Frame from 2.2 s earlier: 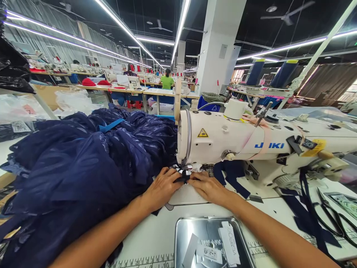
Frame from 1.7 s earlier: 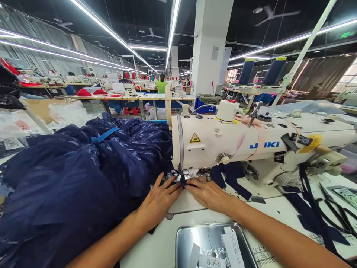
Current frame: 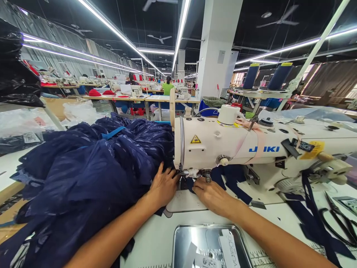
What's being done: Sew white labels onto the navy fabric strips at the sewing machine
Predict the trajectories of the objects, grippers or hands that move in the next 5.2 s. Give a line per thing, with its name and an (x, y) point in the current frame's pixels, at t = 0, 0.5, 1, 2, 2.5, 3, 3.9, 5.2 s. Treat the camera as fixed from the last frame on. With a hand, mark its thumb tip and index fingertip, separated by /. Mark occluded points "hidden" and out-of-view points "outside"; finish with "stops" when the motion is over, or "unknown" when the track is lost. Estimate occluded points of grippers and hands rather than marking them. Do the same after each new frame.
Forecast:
bundle of navy garments tied with blue band: (98, 177) (98, 177) (98, 177) (84, 193) (35, 219) (51, 210) (20, 232) (77, 184)
left hand: (176, 182)/(178, 181) (176, 180)/(179, 179) (177, 178)/(180, 176) (77, 215)/(48, 240) (20, 224)/(67, 204) (84, 189)/(101, 183) outside/(129, 264) (181, 196)/(181, 200)
right hand: (200, 192)/(196, 196) (196, 194)/(193, 196) (195, 193)/(192, 192) (202, 187)/(198, 188) (189, 199)/(181, 195) (105, 209)/(95, 225) (139, 171)/(142, 170) (199, 231)/(198, 240)

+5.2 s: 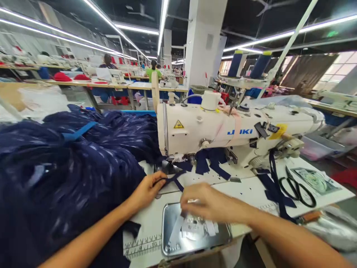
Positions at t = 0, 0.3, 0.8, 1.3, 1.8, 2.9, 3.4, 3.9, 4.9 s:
navy fabric strip: (172, 179) (169, 186) (175, 182) (168, 181) (159, 185) (156, 182) (169, 177) (170, 177) (167, 183)
white label: hidden hidden hidden (206, 206) (165, 182) (168, 181) (169, 178) (169, 177) (164, 178)
small navy fabric tab: hidden hidden hidden hidden hidden (202, 164) (199, 165) (179, 165) (179, 167)
left hand: (168, 179)/(168, 183) (170, 185)/(166, 186) (177, 181)/(176, 183) (174, 181)/(171, 185) (169, 178)/(169, 189) (168, 180)/(166, 185) (167, 180)/(166, 184) (166, 185)/(163, 188) (163, 188)/(164, 190)
right hand: (183, 205)/(183, 212) (200, 184)/(199, 190) (211, 232)/(209, 221) (211, 199)/(207, 204) (171, 176)/(170, 184) (200, 170)/(197, 169) (199, 170)/(201, 175) (177, 178)/(176, 182) (171, 179)/(171, 184)

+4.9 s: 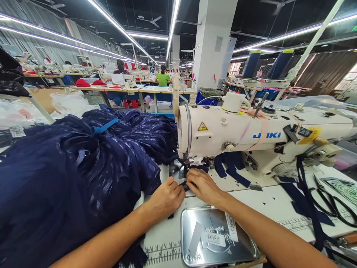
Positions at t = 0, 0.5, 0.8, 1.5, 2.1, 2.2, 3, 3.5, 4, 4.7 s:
navy fabric strip: (184, 186) (182, 187) (186, 178) (187, 171) (186, 168) (186, 168) (184, 169) (181, 172) (182, 170) (182, 168)
white label: (181, 181) (182, 181) hidden hidden (181, 167) (181, 167) (181, 167) (181, 167) (181, 167) hidden
small navy fabric tab: (195, 170) (194, 179) (194, 170) (194, 167) hidden hidden hidden hidden hidden hidden
left hand: (180, 191)/(180, 193) (176, 191)/(173, 195) (183, 194)/(184, 196) (187, 184)/(190, 185) (188, 178)/(190, 184) (188, 178)/(190, 183) (174, 184)/(187, 178) (171, 178)/(178, 172) (177, 181)/(186, 179) (175, 182)/(185, 175)
right hand: (187, 182)/(188, 187) (191, 194)/(188, 194) (196, 184)/(189, 182) (199, 177)/(189, 172) (199, 174)/(188, 169) (198, 173)/(188, 169) (193, 182)/(187, 175) (193, 181)/(189, 179) (194, 181)/(188, 179) (191, 184)/(188, 174)

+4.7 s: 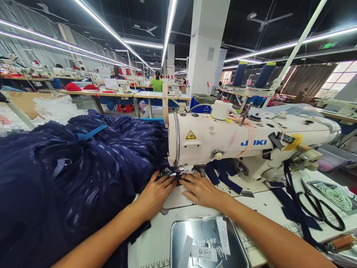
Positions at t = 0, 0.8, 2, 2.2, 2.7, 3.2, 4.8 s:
bundle of navy garments tied with blue band: (75, 175) (75, 175) (75, 175) (75, 175) (75, 175) (64, 199) (14, 231)
left hand: (166, 192)/(177, 184) (168, 180)/(172, 175) (172, 177)/(174, 172) (172, 176)/(174, 172) (156, 177)/(157, 179) (113, 181)/(122, 164) (153, 257)/outside
right hand: (183, 193)/(180, 183) (190, 193)/(190, 187) (189, 190)/(186, 194) (187, 190)/(184, 193) (195, 180)/(196, 182) (195, 182)/(194, 186) (138, 168)/(136, 172)

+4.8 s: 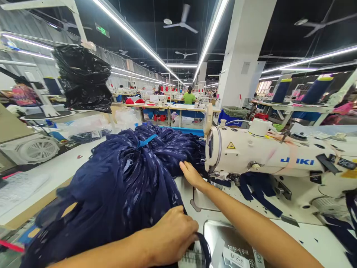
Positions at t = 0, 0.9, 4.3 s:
right hand: (180, 165)/(177, 168) outside unknown

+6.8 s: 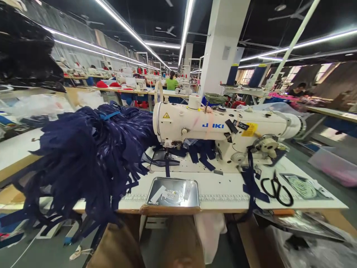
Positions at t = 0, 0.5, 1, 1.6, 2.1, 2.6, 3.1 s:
bunch of white labels: hidden outside (191, 167) (178, 192) stops
white label: hidden hidden hidden hidden (191, 157) (187, 158) (177, 162)

